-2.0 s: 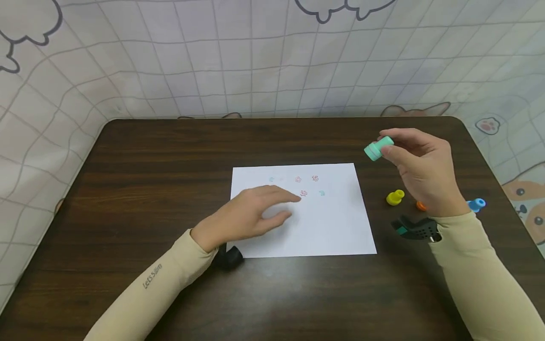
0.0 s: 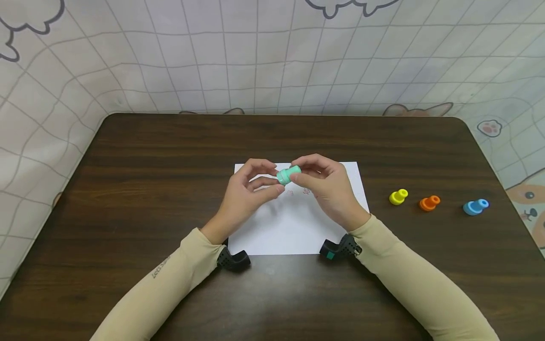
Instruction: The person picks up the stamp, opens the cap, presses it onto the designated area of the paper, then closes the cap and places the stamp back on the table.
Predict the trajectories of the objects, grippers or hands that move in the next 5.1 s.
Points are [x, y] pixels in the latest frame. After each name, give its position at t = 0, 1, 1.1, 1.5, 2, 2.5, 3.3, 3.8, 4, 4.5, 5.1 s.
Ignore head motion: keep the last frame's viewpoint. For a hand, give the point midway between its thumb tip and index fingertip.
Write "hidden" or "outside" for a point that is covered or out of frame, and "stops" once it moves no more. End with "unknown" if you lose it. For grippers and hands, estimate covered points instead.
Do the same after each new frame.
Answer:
mint green stamp: hidden [287, 176] [287, 175] [285, 177] [284, 181] [284, 181] [285, 178] [288, 169] [287, 164] [283, 158] [280, 167]
mint green stamp cap: hidden [276, 177] [275, 177] [274, 179] [273, 183] [273, 183] [273, 180] [265, 170] [261, 166] [259, 165] [256, 163]

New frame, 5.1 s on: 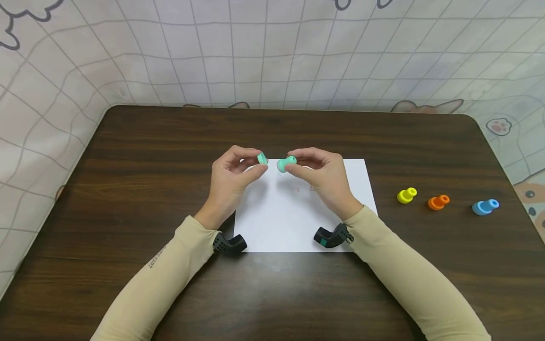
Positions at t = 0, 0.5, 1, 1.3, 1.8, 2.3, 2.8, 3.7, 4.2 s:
mint green stamp: [287, 164] [281, 175] [278, 182] [279, 183] [278, 185] [277, 187] [276, 187] [276, 187] [278, 181]
right hand: [287, 161] [280, 173] [276, 180] [276, 182] [275, 184] [274, 185] [274, 186] [273, 186] [276, 180]

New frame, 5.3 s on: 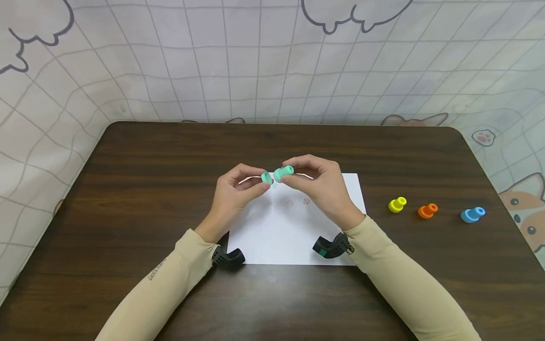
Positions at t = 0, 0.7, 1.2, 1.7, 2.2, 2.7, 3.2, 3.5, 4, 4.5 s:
mint green stamp: [284, 173] [279, 177] [278, 174] [290, 175] [300, 180] [335, 180] [371, 190] [370, 195] stops
mint green stamp cap: [267, 178] [269, 180] [268, 177] [280, 177] [290, 183] [326, 183] [364, 193] [365, 199] [368, 203] [369, 204]
left hand: [266, 180] [269, 181] [270, 180] [281, 180] [289, 187] [281, 188] [271, 191] [267, 192] [264, 192] [237, 189]
right hand: [282, 173] [278, 176] [279, 175] [290, 175] [300, 180] [334, 180] [365, 190] [367, 196] [367, 199] [375, 191]

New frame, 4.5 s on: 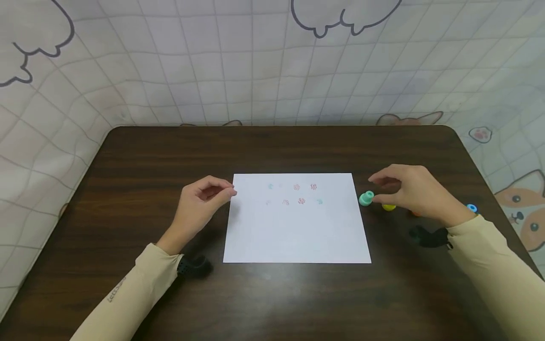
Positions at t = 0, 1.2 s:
left hand: [233, 191] [152, 190]
right hand: [368, 191] [509, 169]

